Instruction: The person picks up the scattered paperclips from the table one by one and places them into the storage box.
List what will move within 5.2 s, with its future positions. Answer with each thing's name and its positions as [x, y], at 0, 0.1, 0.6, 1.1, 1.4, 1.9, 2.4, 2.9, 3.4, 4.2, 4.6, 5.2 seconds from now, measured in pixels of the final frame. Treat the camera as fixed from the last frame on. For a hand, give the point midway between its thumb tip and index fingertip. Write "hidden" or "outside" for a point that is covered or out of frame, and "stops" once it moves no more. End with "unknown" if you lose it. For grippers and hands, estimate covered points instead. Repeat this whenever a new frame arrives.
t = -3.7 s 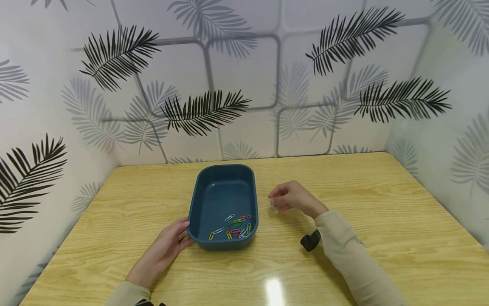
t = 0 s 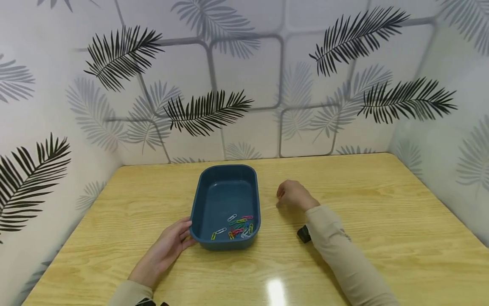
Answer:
pale lilac paperclip: hidden hidden hidden [287, 203] [286, 208] [282, 219] [275, 213] [253, 206] [235, 207] hidden hidden hidden
right hand: [276, 197] [276, 198] [280, 199] [283, 199] [283, 205] [280, 213] [275, 206] [254, 199] [237, 201] [238, 199] [240, 198] [245, 199]

